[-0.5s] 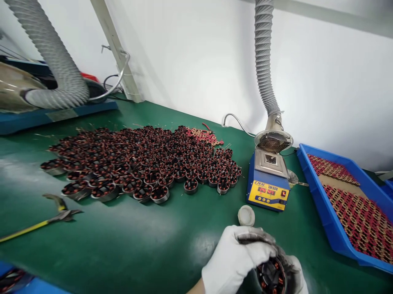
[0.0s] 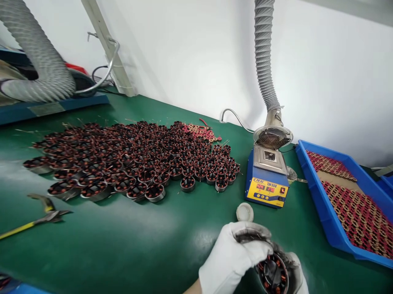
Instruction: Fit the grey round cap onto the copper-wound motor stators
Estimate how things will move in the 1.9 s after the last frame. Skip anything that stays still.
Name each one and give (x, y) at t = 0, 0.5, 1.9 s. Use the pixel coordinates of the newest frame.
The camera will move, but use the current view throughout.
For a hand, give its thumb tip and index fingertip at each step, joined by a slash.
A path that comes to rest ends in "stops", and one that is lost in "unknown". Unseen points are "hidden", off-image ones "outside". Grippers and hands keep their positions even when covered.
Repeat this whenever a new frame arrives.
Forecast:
copper-wound motor stator: (272, 274) hidden (264, 215)
left hand: (272, 255)/(268, 244) (231, 213)/(229, 205) (239, 232)/(245, 207)

